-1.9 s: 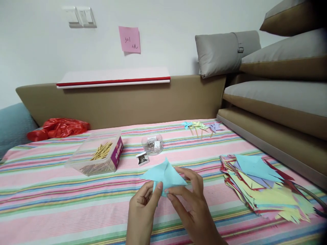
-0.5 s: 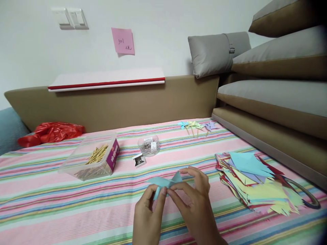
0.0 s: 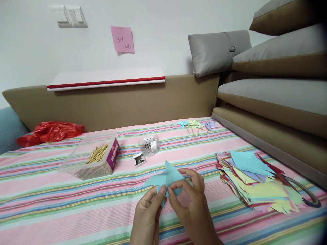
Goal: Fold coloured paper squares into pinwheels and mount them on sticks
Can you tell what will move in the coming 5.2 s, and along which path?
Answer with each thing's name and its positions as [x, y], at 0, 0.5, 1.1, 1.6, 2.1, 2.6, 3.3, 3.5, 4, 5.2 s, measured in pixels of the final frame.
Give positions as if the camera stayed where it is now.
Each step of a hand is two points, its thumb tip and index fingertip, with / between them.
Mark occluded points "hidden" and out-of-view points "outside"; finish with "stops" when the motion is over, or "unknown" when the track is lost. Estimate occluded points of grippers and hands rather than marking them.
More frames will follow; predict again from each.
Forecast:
light blue paper pinwheel: [167, 179] [167, 179] [167, 179] [171, 192] [171, 194] [171, 184] [164, 182] [156, 181] [157, 180] [164, 180]
left hand: [167, 188]/[166, 188] [167, 188]/[167, 189] [168, 189]/[166, 191] [169, 192]/[170, 201] [168, 194]/[167, 188] [159, 185]/[162, 179] [160, 183]/[161, 188] [151, 180]/[153, 183] [155, 182]/[154, 188] [165, 187]/[163, 197]
right hand: [173, 189]/[171, 192] [172, 189]/[171, 192] [172, 189]/[171, 193] [170, 193]/[168, 193] [167, 192]/[169, 197] [170, 183]/[165, 185] [185, 177]/[179, 179] [179, 187]/[185, 180] [170, 194]/[163, 194] [172, 187]/[171, 190]

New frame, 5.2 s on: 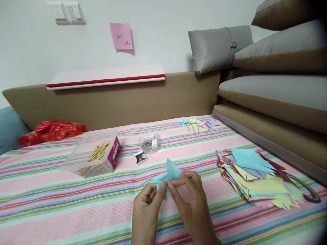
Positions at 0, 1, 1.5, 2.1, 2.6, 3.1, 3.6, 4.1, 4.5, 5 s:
light blue paper pinwheel: [166, 177] [165, 176] [167, 177] [170, 198] [168, 195] [168, 197] [168, 190] [166, 182] [161, 183] [158, 182]
left hand: [166, 184]/[164, 194] [163, 183]/[159, 189] [165, 183]/[162, 192] [164, 193]/[163, 205] [167, 198]/[168, 203] [168, 195]/[167, 196] [169, 195]/[164, 177] [166, 183]/[165, 189] [159, 179]/[160, 184] [158, 179]/[156, 184]
right hand: [173, 184]/[172, 187] [173, 187]/[170, 187] [172, 186]/[172, 188] [183, 180]/[184, 160] [172, 199]/[174, 199] [173, 199]/[173, 197] [169, 192]/[168, 195] [168, 184]/[168, 187] [176, 179]/[174, 169] [164, 197]/[161, 201]

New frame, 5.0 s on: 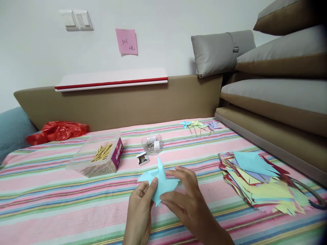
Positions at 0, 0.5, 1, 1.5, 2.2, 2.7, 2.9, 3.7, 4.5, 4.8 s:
left hand: [161, 180]/[159, 184] [165, 181]/[162, 187] [167, 184]/[164, 188] [165, 182]/[162, 190] [165, 183]/[162, 190] [164, 182]/[161, 188] [165, 181]/[162, 188] [159, 180]/[156, 183] [167, 185]/[159, 188] [165, 185]/[158, 181]
right hand: [166, 198]/[163, 201] [171, 184]/[171, 190] [171, 184]/[172, 191] [171, 184]/[172, 185] [173, 183]/[177, 177] [171, 184]/[171, 190] [171, 185]/[171, 191] [169, 190]/[169, 192] [167, 185]/[165, 185] [166, 186]/[162, 183]

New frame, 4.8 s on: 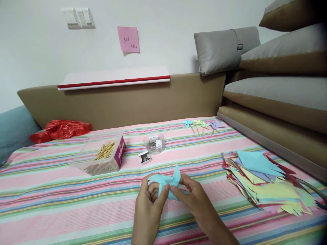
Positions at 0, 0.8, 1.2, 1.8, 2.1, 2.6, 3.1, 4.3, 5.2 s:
light blue paper pinwheel: [168, 183] [171, 182] [171, 182] [168, 182] [117, 175] [99, 177] [101, 177] [134, 174] [131, 170]
left hand: [169, 184]/[162, 180] [172, 184]/[172, 183] [174, 185]/[175, 195] [168, 183]/[170, 189] [120, 177]/[120, 178] [98, 179]/[102, 180] [102, 179]/[107, 179] [135, 177]/[133, 181] [132, 174]/[131, 176]
right hand: [169, 184]/[166, 182] [172, 183]/[168, 183] [171, 183]/[168, 184] [178, 177]/[170, 179] [184, 171]/[177, 175] [145, 164]/[146, 162] [144, 163]/[145, 158] [200, 191]/[196, 196] [193, 182]/[187, 184]

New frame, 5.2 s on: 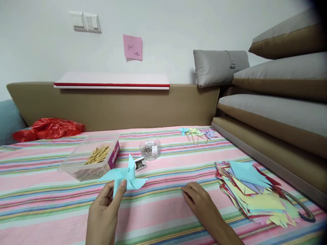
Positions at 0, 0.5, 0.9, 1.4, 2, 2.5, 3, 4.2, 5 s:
light blue paper pinwheel: [126, 177] [128, 177] [128, 177] [132, 179] [162, 187] [164, 190] [165, 190] [166, 192] [167, 193]
small metal thumbtack: [185, 191] [186, 190] [186, 190] hidden hidden [168, 197] stops
left hand: [128, 181]/[126, 182] [129, 181]/[127, 183] [130, 182]/[127, 183] [134, 183]/[133, 185] [163, 194]/[162, 205] [167, 197]/[168, 205] [167, 199]/[168, 205] [165, 201]/[167, 207] [166, 201]/[168, 205]
right hand: [188, 192]/[181, 194] [188, 192]/[185, 193] [193, 194]/[187, 197] [191, 189]/[186, 195] [174, 193]/[170, 195] [172, 194]/[171, 202] [172, 195]/[172, 203] [174, 199]/[171, 208] [174, 198]/[170, 205]

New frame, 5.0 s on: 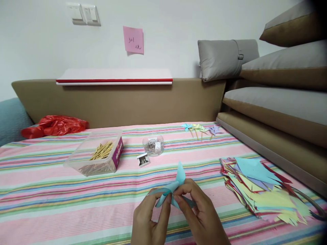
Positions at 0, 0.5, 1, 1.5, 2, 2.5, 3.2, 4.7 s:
light blue paper pinwheel: [171, 189] [172, 190] [172, 190] [173, 191] [173, 190] [172, 191] [174, 193] [176, 195]
small metal thumbtack: [173, 195] [174, 198] [174, 197] [175, 197] [175, 197] [175, 197] [177, 199] [179, 200]
left hand: [170, 197]/[173, 200] [171, 198]/[175, 200] [171, 199]/[174, 195] [171, 200]/[172, 205] [172, 198]/[174, 206] [172, 199]/[176, 201] [173, 201]/[175, 204] [173, 203]/[180, 197]
right hand: [179, 194]/[174, 201] [181, 194]/[177, 203] [180, 197]/[177, 202] [183, 194]/[187, 173] [183, 197]/[185, 186] [182, 195]/[178, 202] [185, 196]/[179, 205] [183, 197]/[182, 207]

